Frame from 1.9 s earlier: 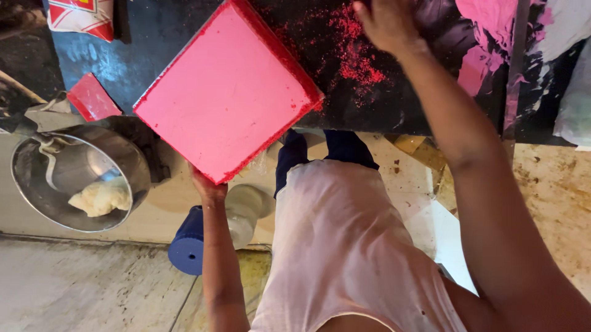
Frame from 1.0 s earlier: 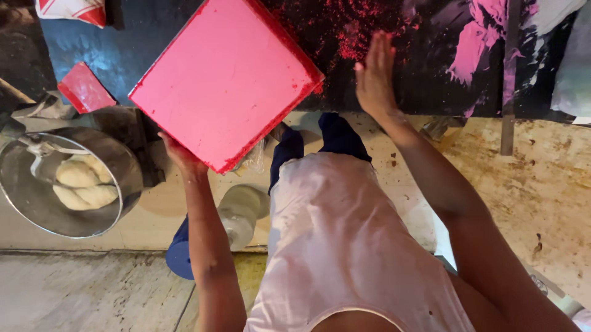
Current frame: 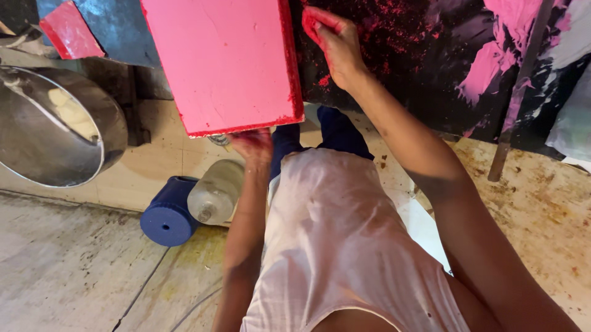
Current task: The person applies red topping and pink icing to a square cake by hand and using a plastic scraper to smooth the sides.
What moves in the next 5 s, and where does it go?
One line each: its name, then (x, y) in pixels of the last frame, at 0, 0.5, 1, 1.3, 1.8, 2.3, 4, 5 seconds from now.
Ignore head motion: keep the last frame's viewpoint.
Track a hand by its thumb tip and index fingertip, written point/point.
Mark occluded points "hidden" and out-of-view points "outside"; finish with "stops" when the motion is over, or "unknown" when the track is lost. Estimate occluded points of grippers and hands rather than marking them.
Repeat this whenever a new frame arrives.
pink iced rectangular cake on board: (223, 51) (221, 53) (232, 51) (240, 50) (240, 47) (225, 70) (209, 76) (201, 70)
left hand: (220, 127)/(233, 108) (184, 134)/(194, 115) (194, 133)/(206, 115) (202, 131)/(215, 114) (187, 103)/(213, 95) (185, 141)/(209, 127) (175, 148)/(198, 126) (173, 144)/(194, 120)
right hand: (317, 25)/(309, 12) (308, 45)/(296, 23) (324, 92)/(316, 61) (337, 117)/(333, 86) (377, 40)/(403, 13) (357, 100)/(347, 87) (341, 28)/(335, 14) outside

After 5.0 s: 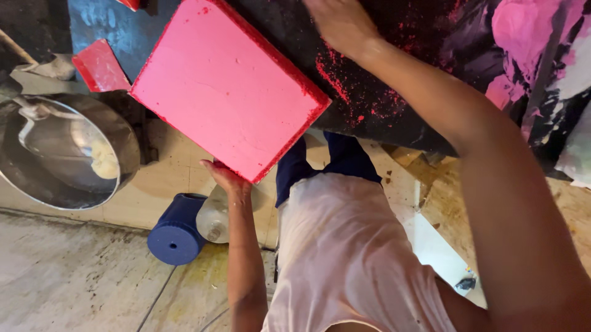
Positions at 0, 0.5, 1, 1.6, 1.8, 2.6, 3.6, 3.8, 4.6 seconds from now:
pink iced rectangular cake on board: (228, 90) (227, 86) (224, 84) (237, 68) (237, 69) (251, 68) stops
red plastic scraper: (101, 67) (101, 67) (101, 67) (101, 67) (101, 67) (101, 67) (101, 67) (101, 67) (120, 43)
left hand: (200, 162)/(220, 138) (199, 163)/(220, 141) (198, 162)/(219, 138) (226, 148)/(239, 121) (224, 147)/(238, 120) (466, 84)/(473, 36) (418, 23)/(406, 7) (120, 35)/(92, 43) (100, 67)/(92, 54)
right hand: (319, 15)/outside (325, 65)/(318, 49) (353, 75)/(348, 63) (374, 31)/(386, 25) (386, 21)/(385, 11) (521, 37)/(471, 16) (452, 33)/(461, 15) (445, 45)/(462, 22) (412, 54)/(417, 37)

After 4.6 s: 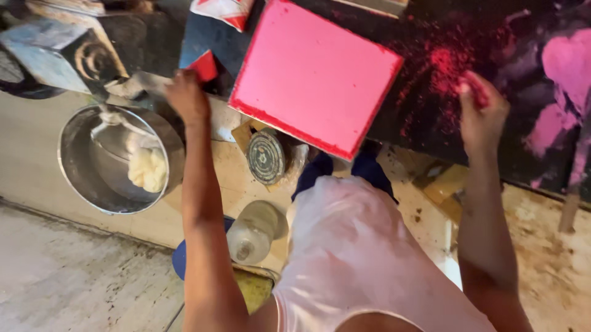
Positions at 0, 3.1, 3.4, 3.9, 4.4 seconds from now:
pink iced rectangular cake on board: (316, 78) (298, 80) (291, 87) (284, 97) (289, 97)
red plastic scraper: (200, 68) hidden (417, 32) (366, 21) (396, 47)
left hand: (188, 83)/(185, 72) (244, 147)/(266, 127) (238, 152)/(260, 133) (231, 168)/(250, 139) (233, 169)/(253, 142)

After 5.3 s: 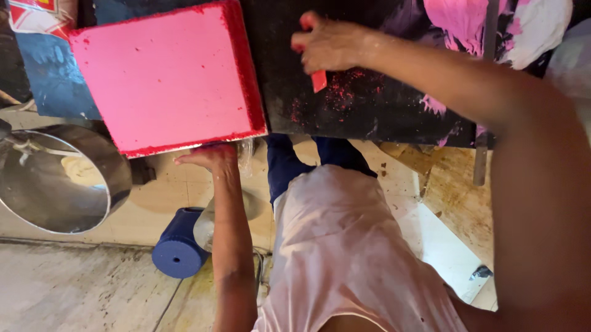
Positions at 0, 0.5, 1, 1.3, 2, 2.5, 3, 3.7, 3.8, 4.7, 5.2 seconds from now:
pink iced rectangular cake on board: (170, 78) (164, 81) (181, 79) (191, 72) (204, 67) (201, 66) (201, 66) (201, 66) (201, 65) (198, 87) (175, 89)
red plastic scraper: (316, 65) (320, 86) (341, 9) (390, 30) (381, 69) (416, 64) stops
left hand: (172, 166)/(183, 123) (171, 171)/(191, 124) (171, 167)/(192, 131) (166, 164)/(188, 129) (159, 159)/(187, 128) (125, 178)/(150, 145) (118, 185)/(144, 155) (117, 169)/(146, 143) (104, 157)/(137, 134) (134, 170)/(164, 145) (136, 181)/(162, 151)
right hand: (315, 71)/(318, 72) (321, 94)/(318, 96) (352, 39)/(355, 35) (394, 50)/(399, 42) (379, 81)/(380, 89) (352, 62)/(352, 38) (307, 51)/(305, 36) (298, 116)/(292, 90) (298, 123)/(293, 97) (297, 113)/(288, 88) (244, 71)/(243, 40)

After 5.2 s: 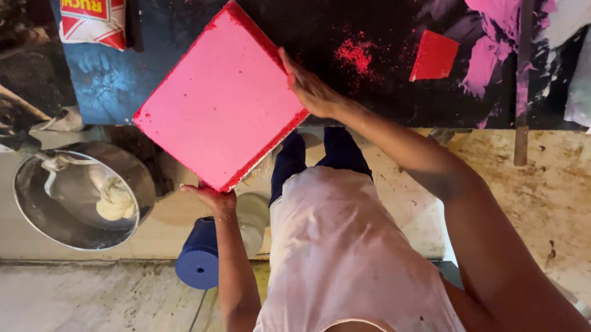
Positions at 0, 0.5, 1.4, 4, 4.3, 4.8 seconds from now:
pink iced rectangular cake on board: (223, 100) (226, 102) (237, 96) (209, 113) (214, 112) (225, 93)
left hand: (181, 189)/(201, 159) (181, 190)/(205, 159) (184, 188)/(205, 162) (153, 206)/(181, 178) (155, 205)/(183, 178) (182, 197)/(200, 165)
right hand: (291, 78)/(285, 48) outside (361, 73)/(351, 63) outside (249, 22)/outside (327, 88)/(323, 54)

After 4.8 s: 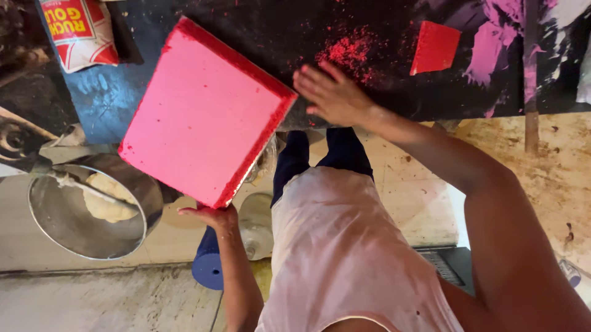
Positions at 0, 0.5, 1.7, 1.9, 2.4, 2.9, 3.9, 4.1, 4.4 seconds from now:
pink iced rectangular cake on board: (207, 113) (210, 113) (194, 119) (195, 119) (196, 114) (196, 116) (192, 120) (202, 132) (193, 146)
left hand: (177, 214)/(193, 179) (211, 208)/(222, 174) (215, 199)/(221, 167) (213, 210)/(219, 173) (201, 216)/(211, 177) (201, 219)/(212, 182) (161, 193)/(189, 165) (181, 211)/(203, 185) (187, 227)/(204, 194)
right hand: (311, 98)/(304, 65) (312, 76)/(329, 38) unknown

